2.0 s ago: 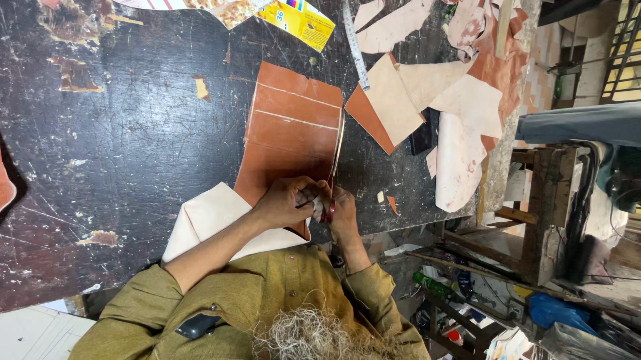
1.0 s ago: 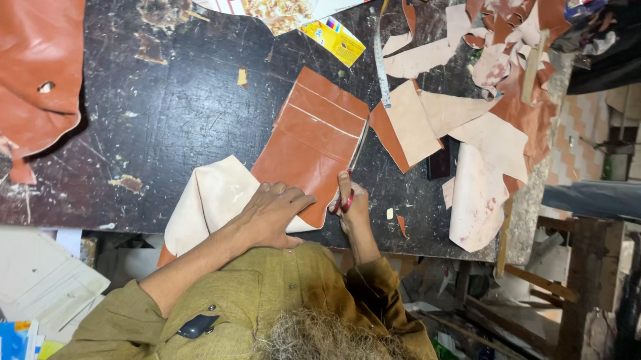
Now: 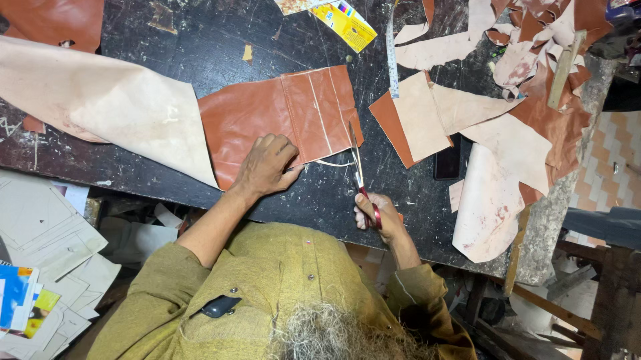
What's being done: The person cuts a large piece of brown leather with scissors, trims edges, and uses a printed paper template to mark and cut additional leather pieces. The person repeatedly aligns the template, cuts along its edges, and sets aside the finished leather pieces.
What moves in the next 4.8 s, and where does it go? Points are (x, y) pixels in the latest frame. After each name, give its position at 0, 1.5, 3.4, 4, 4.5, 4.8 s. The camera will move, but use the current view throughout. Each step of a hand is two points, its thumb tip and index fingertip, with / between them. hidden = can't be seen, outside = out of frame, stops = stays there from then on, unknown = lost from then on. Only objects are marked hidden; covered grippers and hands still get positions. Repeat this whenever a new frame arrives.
red-handled scissors: (361, 182) (352, 143) (391, 127) (392, 124) (385, 131) (332, 192)
brown leather sleeve panel with chalk lines and pale back: (190, 125) (183, 123) (196, 42) (209, 53) (219, 74) (219, 73)
left hand: (301, 170)/(294, 155) (301, 170)/(294, 157) outside (260, 161)/(260, 158) (266, 183)/(265, 176) (266, 184)/(266, 179)
right hand: (358, 194)/(357, 208) (341, 160)/(351, 173) (331, 172)/(328, 157) (390, 158)/(398, 146) (386, 151)/(384, 153) (344, 211)/(342, 226)

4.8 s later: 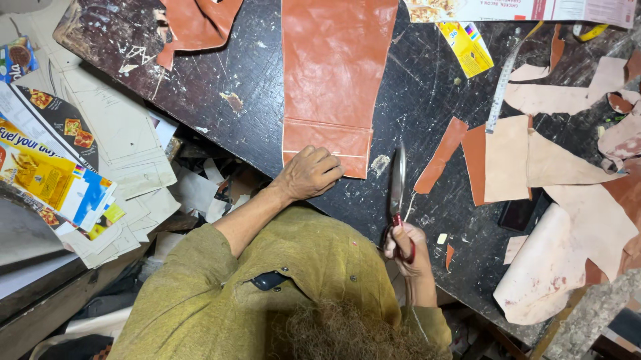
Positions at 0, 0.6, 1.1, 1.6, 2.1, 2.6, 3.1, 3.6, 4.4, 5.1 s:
red-handled scissors: (398, 205) (367, 204) (364, 206) (367, 187) (369, 176) (369, 180) (370, 163) (369, 164) (378, 135) (384, 102)
brown leather sleeve panel with chalk lines and pale back: (333, 60) (333, 78) (331, 85) (328, 82) (328, 75) (333, 62) (331, 59) (329, 56) (328, 46) (331, 30)
left hand: (336, 176)/(339, 171) (337, 177)/(339, 172) (336, 178)/(338, 173) (335, 180)/(338, 174) (334, 185)/(338, 179) (335, 185)/(340, 177) (334, 189)/(337, 182) (333, 190)/(335, 185) (331, 191)/(335, 186) (328, 194)/(333, 187)
right hand: (398, 226)/(390, 240) (357, 230)/(358, 241) (351, 228)/(355, 245) (355, 201)/(353, 214) (354, 186)/(354, 203) (353, 185)/(351, 201) (358, 165)/(352, 183) (355, 168)/(350, 188) (364, 140)/(361, 164) (369, 105)/(369, 137)

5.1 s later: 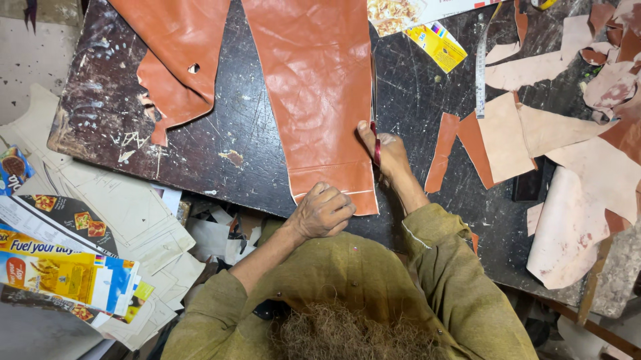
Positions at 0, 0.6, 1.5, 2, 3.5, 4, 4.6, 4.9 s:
red-handled scissors: (375, 118) (375, 113) (535, 217) (528, 232) stops
brown leather sleeve panel with chalk lines and pale back: (314, 75) (315, 67) (306, 62) stops
brown and beige leather scrap: (524, 133) (524, 133) (524, 133) (524, 133) hidden (379, 162) (421, 204) (440, 207)
long pointed leather scrap: (601, 172) (601, 172) (601, 172) (601, 172) hidden (609, 183) (569, 185) (569, 185)
small piece of tailor's chalk: (464, 229) (464, 229) (464, 229) (463, 228) (480, 224) stops
left hand: (345, 217)/(348, 211) (344, 216)/(348, 209) (413, 192)/(417, 150) (379, 196)/(381, 192) (473, 187)/(480, 87) (273, 144)/(267, 138) (441, 207)/(449, 186) (482, 229)/(498, 210)
right hand: (361, 124)/(369, 153) (360, 118)/(372, 145) (495, 238)/(507, 231) (458, 239)/(464, 231) unknown

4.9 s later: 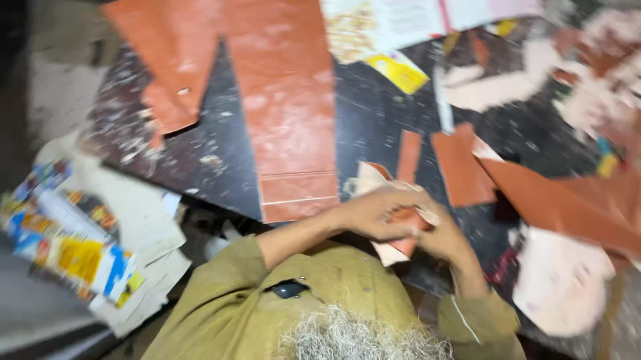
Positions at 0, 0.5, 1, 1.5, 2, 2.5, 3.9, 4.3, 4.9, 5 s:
large brown leather sleeve panel: outside outside outside outside outside outside hidden (385, 132) (315, 170) (324, 170)
narrow brown leather offcut strip: (409, 157) (409, 157) (409, 157) (403, 165) (467, 178) (505, 154) hidden hidden hidden hidden
brown and beige leather scrap: (393, 215) (570, 233) (562, 186) stops
small piece of tailor's chalk: (448, 240) (448, 240) (441, 241) (474, 252) stops
left hand: (413, 230)/(431, 212) (270, 164)/(273, 158) (354, 218)/(360, 214) (395, 211)/(407, 183) (459, 211)/(477, 183) (344, 202)/(346, 183) (383, 217)/(385, 178) (283, 132)/(275, 104) (194, 113)/(179, 88) (234, 84)/(222, 78)
right hand: (404, 238)/(404, 196) (530, 208)/(562, 206) (427, 252)/(431, 240) (551, 320)/(557, 293) (574, 296)/(574, 291) outside unknown

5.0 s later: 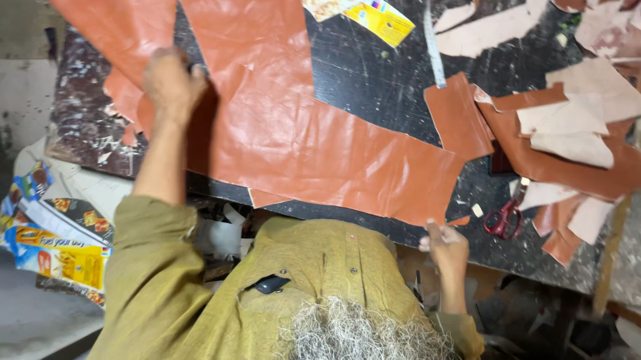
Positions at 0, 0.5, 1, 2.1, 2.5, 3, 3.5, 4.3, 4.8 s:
brown leather sleeve panel with chalk lines and pale back: (250, 40) (247, 19) outside (286, 158) (297, 152) (292, 143) stops
large brown leather sleeve panel: (306, 150) (466, 194) stops
left hand: (201, 62)/(186, 55) (224, 2)/outside outside (240, 104)/(228, 95) (269, 120)/(257, 88) (264, 103)/(252, 68) (387, 190)/(396, 154) (385, 191)/(393, 153) (386, 198)/(395, 154)
right hand: (430, 220)/(426, 227) (436, 232)/(447, 231) (409, 195)/(457, 164) (434, 178)/(432, 169) (441, 176)/(449, 174) (433, 172)/(446, 176) stops

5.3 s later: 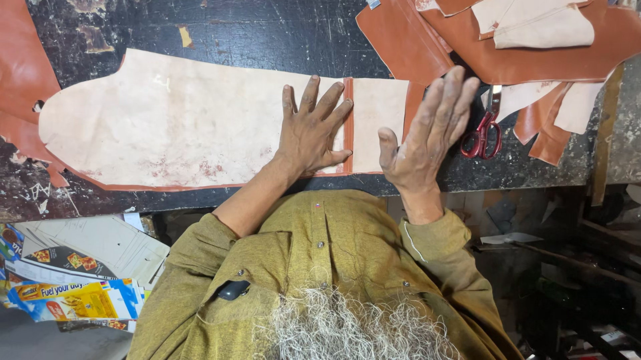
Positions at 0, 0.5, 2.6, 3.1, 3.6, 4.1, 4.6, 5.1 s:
red-handled scissors: (487, 126) (487, 126) (476, 145) (402, 215) outside (397, 237) (399, 204) (400, 195)
brown leather sleeve panel with chalk lines and pale back: (222, 125) (395, 146) (395, 146) (395, 146) (395, 146) (395, 146) (231, 134) (229, 133)
right hand: (387, 129)/(439, 85) (370, 124)/(404, 84) (470, 154)/(457, 148) (393, 237)/(381, 239) outside (399, 262)/(396, 266) (384, 219)/(387, 224) (387, 209)/(388, 219)

